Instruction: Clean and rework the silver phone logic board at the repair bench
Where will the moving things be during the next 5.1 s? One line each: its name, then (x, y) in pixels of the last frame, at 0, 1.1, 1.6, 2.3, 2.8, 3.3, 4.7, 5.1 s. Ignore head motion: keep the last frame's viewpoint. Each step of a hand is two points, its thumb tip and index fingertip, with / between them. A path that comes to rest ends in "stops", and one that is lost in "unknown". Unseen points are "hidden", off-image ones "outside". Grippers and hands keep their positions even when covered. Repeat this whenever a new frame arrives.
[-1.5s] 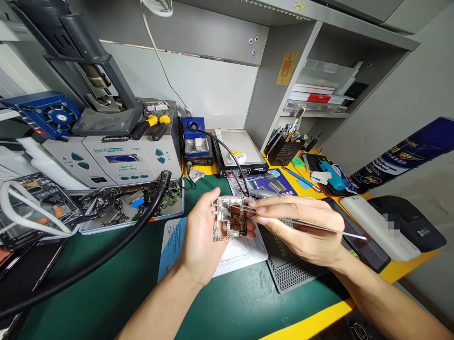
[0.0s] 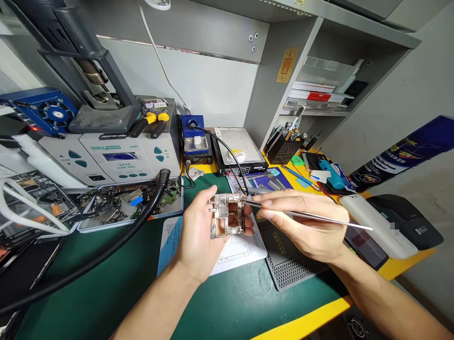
silver phone logic board: (228, 214) (172, 189) (171, 188) (177, 190) (183, 192) (185, 197) (187, 210) (187, 211)
metal scalpel: (305, 215) (271, 203) (270, 205) (268, 208) (269, 207) (272, 205) (263, 204) (263, 201)
left hand: (219, 187)/(244, 196) (155, 166)/(180, 164) (152, 166)/(176, 163) (161, 168)/(187, 168) (170, 170)/(193, 173) (176, 171)/(203, 182) (174, 184)/(199, 189) (173, 186)/(197, 190)
right hand: (267, 213)/(262, 210) (245, 209)/(244, 206) (244, 213)/(242, 211) (243, 215)/(240, 214) (243, 214)/(240, 212) (248, 213)/(244, 212) (247, 215)/(242, 212) (249, 211)/(244, 206)

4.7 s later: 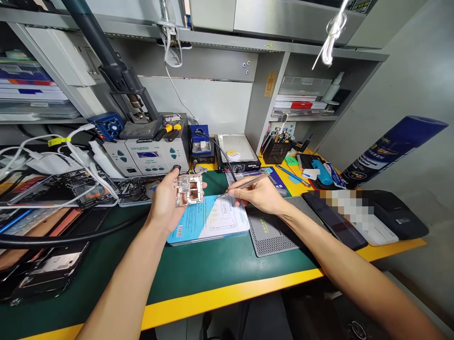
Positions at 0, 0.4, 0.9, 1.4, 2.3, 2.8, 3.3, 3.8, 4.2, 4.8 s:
silver phone logic board: (189, 190) (189, 190) (191, 191) (190, 191) (190, 191) (191, 191) (190, 191) (191, 191) (191, 191) (207, 198)
metal scalpel: (243, 186) (244, 185) (244, 184) (244, 184) (251, 182) (251, 181) (251, 182) (251, 182) (252, 180) (245, 182)
left hand: (181, 171)/(198, 175) (180, 172)/(197, 176) (180, 174)/(198, 179) (181, 171)/(198, 178) (181, 171)/(198, 178) (181, 171)/(197, 177) (182, 172)/(198, 177) (182, 171)/(197, 176) (182, 171)/(198, 177) (199, 174)/(215, 180)
right hand: (229, 192)/(229, 193) (231, 189)/(231, 190) (231, 190)/(231, 190) (231, 191)/(231, 191) (241, 189)/(241, 188) (240, 189)/(240, 188) (241, 190)/(241, 189) (240, 191)/(240, 189) (241, 187)/(240, 186) (237, 180)/(237, 183)

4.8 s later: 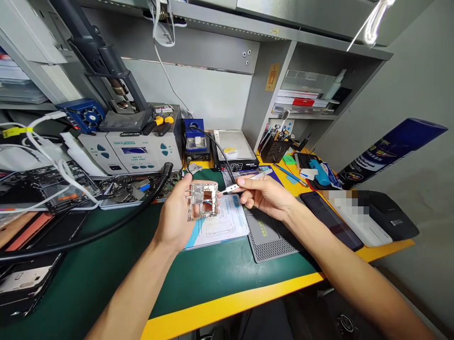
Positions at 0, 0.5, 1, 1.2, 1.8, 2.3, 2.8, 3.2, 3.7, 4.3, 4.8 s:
metal scalpel: (245, 183) (246, 182) (245, 182) (245, 182) (245, 182) (245, 183) (245, 183) (251, 176) (263, 183) (262, 188) (262, 190)
left hand: (194, 174)/(212, 182) (203, 187)/(215, 185) (194, 183)/(210, 183) (185, 176)/(210, 180) (185, 177)/(210, 182) (185, 177)/(211, 182) (186, 178)/(211, 183) (190, 179)/(212, 185) (192, 180)/(212, 188) (192, 182)/(211, 193) (193, 182)/(212, 193)
right hand: (237, 181)/(236, 185) (238, 180)/(239, 184) (239, 180)/(239, 184) (239, 180)/(238, 185) (239, 180)/(237, 187) (238, 181)/(237, 187) (239, 179)/(237, 186) (245, 172)/(243, 175) (242, 187)/(242, 184) (241, 193)/(238, 191) (239, 195)/(237, 192)

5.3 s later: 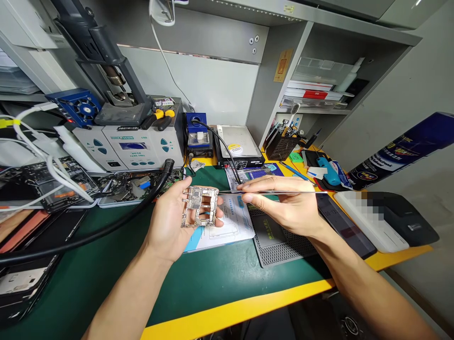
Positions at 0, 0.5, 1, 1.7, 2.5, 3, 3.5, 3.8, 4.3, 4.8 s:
silver phone logic board: (200, 206) (200, 206) (200, 206) (199, 206) (199, 206) (200, 206) (182, 199) stops
metal scalpel: (274, 193) (273, 193) (273, 191) (273, 190) (273, 191) (273, 192) (267, 182) (258, 186) (257, 187) (290, 181)
left hand: (196, 181)/(215, 194) (194, 181)/(215, 193) (195, 181)/(215, 193) (194, 181)/(214, 192) (194, 181)/(215, 193) (194, 181)/(215, 193) (170, 177)/(196, 183) (170, 181)/(195, 185) (171, 180)/(195, 185) (176, 179)/(198, 185)
right hand: (246, 199)/(243, 194) (246, 199)/(244, 195) (246, 198)/(244, 193) (248, 195)/(246, 193) (247, 197)/(244, 194) (247, 197)/(245, 193) (244, 187)/(244, 187) (239, 193)/(236, 192) (238, 194)/(236, 195) (266, 196)/(264, 194)

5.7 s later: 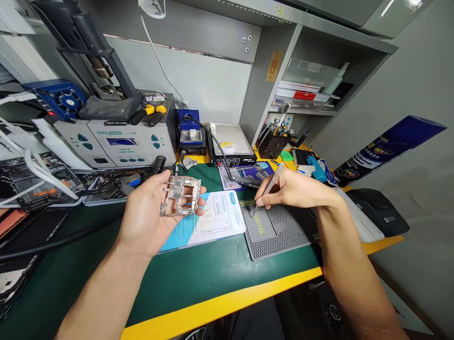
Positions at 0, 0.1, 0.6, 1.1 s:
silver phone logic board: (182, 195) (183, 197) (192, 198) (187, 198)
metal scalpel: (269, 187) (269, 186) (282, 165) (266, 171)
left hand: (174, 176)/(194, 182) (176, 177)/(197, 182) (182, 180)/(204, 185) (186, 177)/(199, 171)
right hand: (258, 204)/(259, 209) (258, 204)/(258, 208) (266, 173)/(265, 174) (258, 161)/(258, 173)

